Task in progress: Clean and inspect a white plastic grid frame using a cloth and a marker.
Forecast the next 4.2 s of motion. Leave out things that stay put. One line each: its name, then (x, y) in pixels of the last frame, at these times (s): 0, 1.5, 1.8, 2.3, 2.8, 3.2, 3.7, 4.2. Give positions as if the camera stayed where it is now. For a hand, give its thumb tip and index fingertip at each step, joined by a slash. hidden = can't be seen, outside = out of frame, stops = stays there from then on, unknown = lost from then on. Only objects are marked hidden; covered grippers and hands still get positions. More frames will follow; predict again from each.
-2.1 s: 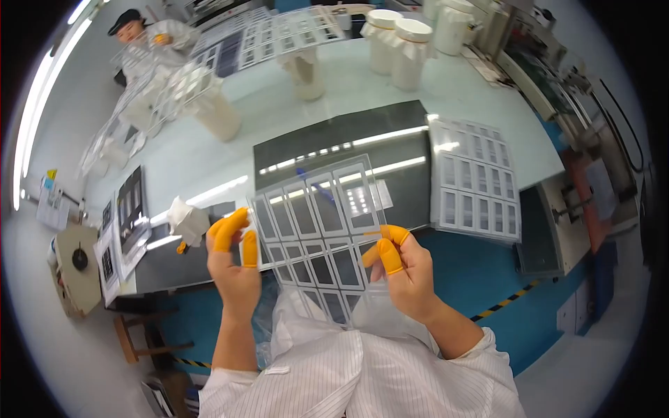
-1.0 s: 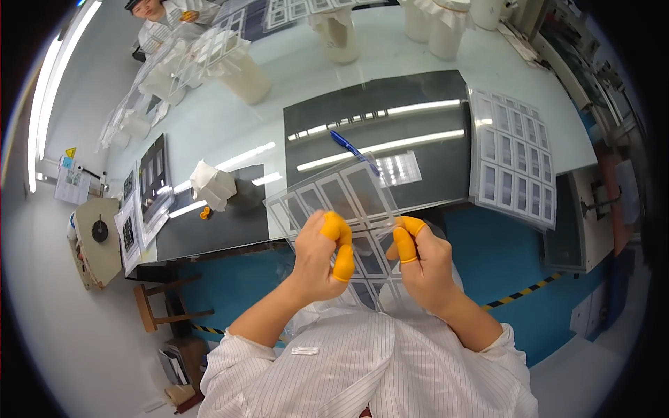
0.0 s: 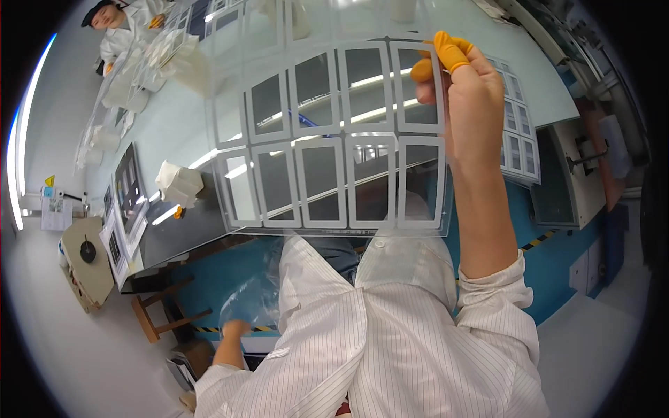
clear sheet with white grid frame: (319, 99) (237, 94) (198, 94) (243, 189) (251, 160) (248, 107) hidden hidden
clear protective film: (251, 301) (225, 288) (225, 288) hidden hidden hidden hidden hidden
clear protective film: hidden (278, 93) (255, 83) (242, 145) (253, 132) (316, 145) (271, 276) (271, 277)
left hand: (250, 328)/(244, 327) (263, 211)/(248, 198) (312, 207)/(292, 198) (146, 140)/(120, 141) (194, 144)/(166, 152) (263, 212)/(258, 235) (250, 262)/(252, 285) (240, 265)/(239, 287)
right hand: (445, 40)/(426, 47) (251, 88)/(254, 48) (241, 84)/(240, 75) (295, 143)/(294, 139) (316, 62)/(331, 54) outside unknown

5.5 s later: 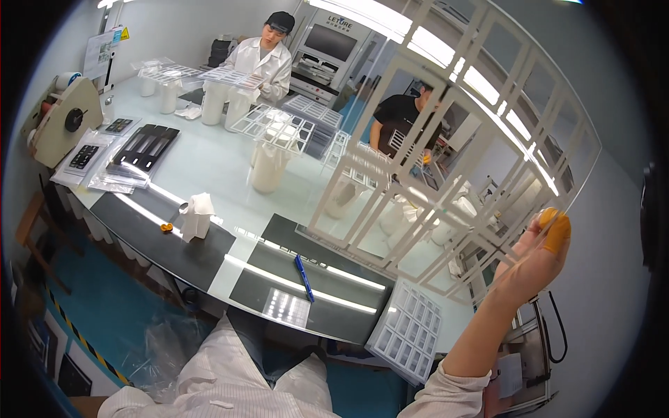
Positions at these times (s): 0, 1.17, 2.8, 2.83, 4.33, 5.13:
clear sheet with white grid frame: (455, 167) (403, 234) (383, 226) (383, 225) (397, 227) (405, 218)
white cleaning cloth: (195, 215) (195, 215) (203, 217) (205, 215) (232, 272) (230, 268)
left hand: (206, 402)/(194, 407) (199, 303)/(199, 299) (207, 192)/(204, 190) (205, 190)/(203, 188) (227, 233)/(231, 231) (238, 257)/(229, 252)
right hand: (564, 221)/(555, 217) (500, 274)/(505, 268) (490, 267)/(499, 260) (490, 267)/(498, 260) (495, 272)/(502, 264) (498, 257)/(503, 247)

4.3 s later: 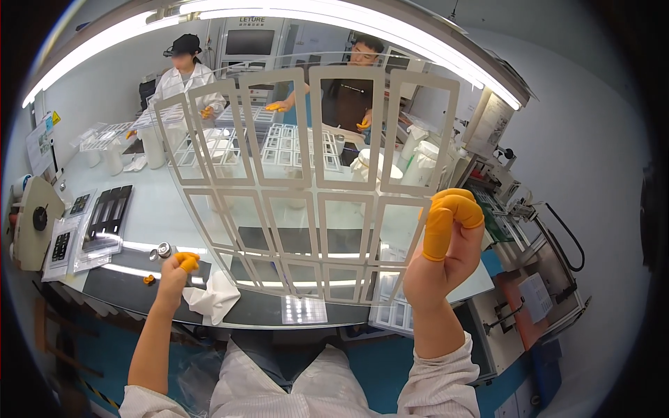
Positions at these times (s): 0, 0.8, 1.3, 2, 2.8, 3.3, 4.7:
clear sheet with white grid frame: (298, 209) (332, 190) (323, 191) (324, 178) (345, 67) (321, 80) (304, 105)
white cleaning cloth: (212, 299) (212, 295) (210, 295) (159, 281) (158, 273) (154, 254) (141, 233)
left hand: (193, 265)/(197, 262) (216, 282)/(206, 281) (220, 296)/(217, 292) (149, 241)/(151, 241) (149, 252)/(150, 251) (136, 229)/(141, 230) (144, 245)/(140, 224)
right hand: (436, 218)/(444, 205) (444, 196)/(448, 183) (434, 191)/(440, 176) (429, 183)/(434, 170) (493, 101)/(494, 71) (484, 118)/(487, 85) (483, 128)/(488, 111)

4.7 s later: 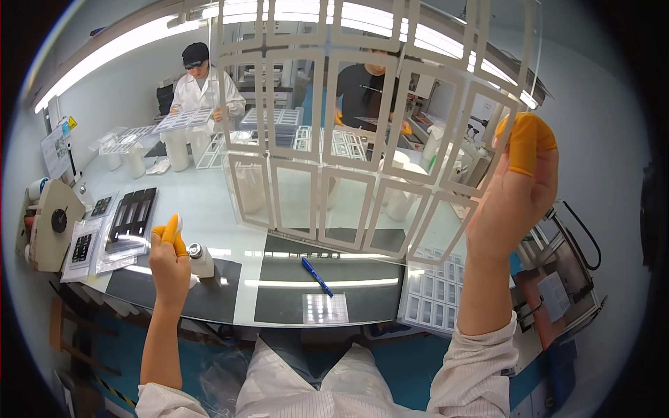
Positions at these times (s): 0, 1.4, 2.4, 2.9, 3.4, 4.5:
clear sheet with white grid frame: (361, 110) (395, 116) (375, 112) (367, 83) (362, 56) (347, 69)
white cleaning cloth: (178, 232) (334, 202) (338, 325) (366, 294) (390, 279) (414, 233)
left hand: (180, 244)/(176, 223) (399, 213)/(387, 189) (337, 285)/(348, 285) (374, 261)/(388, 253) (387, 248)/(405, 225) (405, 204)/(423, 167)
right hand: (518, 136)/(521, 121) (559, 180)/(551, 156) (531, 150)/(536, 127) (550, 112)/(542, 97) (567, 63)/(550, 53) (536, 106)/(533, 86)

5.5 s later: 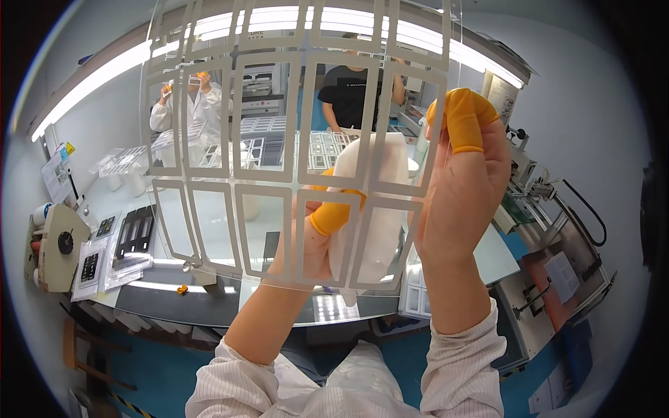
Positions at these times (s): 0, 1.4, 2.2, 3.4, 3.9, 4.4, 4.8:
clear sheet with white grid frame: (280, 120) (299, 159) (324, 147) (327, 206) (318, 215) (321, 213) (353, 204)
white cleaning cloth: (368, 209) (304, 283) (267, 291) (248, 302) stops
left hand: (341, 195)/(365, 173) (305, 256)/(313, 246) (272, 261)/(269, 259) (299, 311)/(311, 305) (298, 309)/(308, 303) (300, 307)/(309, 303) (316, 319)/(324, 307)
right hand: (460, 113)/(460, 98) (458, 162)/(465, 149) (490, 155)/(486, 139) (463, 226)/(466, 205) (459, 233)/(459, 215) (462, 233)/(465, 215) (485, 215)/(485, 199)

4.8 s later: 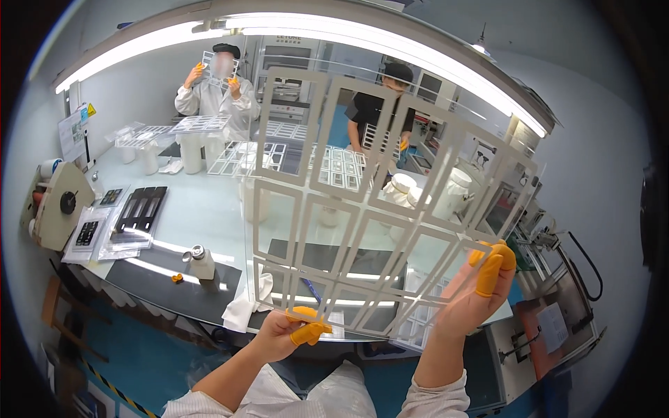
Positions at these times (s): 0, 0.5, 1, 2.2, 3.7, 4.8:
clear sheet with white grid frame: (371, 230) (382, 226) (385, 225) (405, 191) (416, 194) (332, 222)
left hand: (311, 335)/(322, 325) (322, 343)/(327, 333) (323, 346)/(328, 337) (339, 332)/(346, 322) (352, 317)/(362, 296) (339, 304)/(342, 295)
right hand: (496, 261)/(498, 245) (506, 268)/(507, 252) (506, 270)/(510, 252) (540, 224)/(531, 208) (538, 207)/(527, 196) (460, 199)/(448, 194)

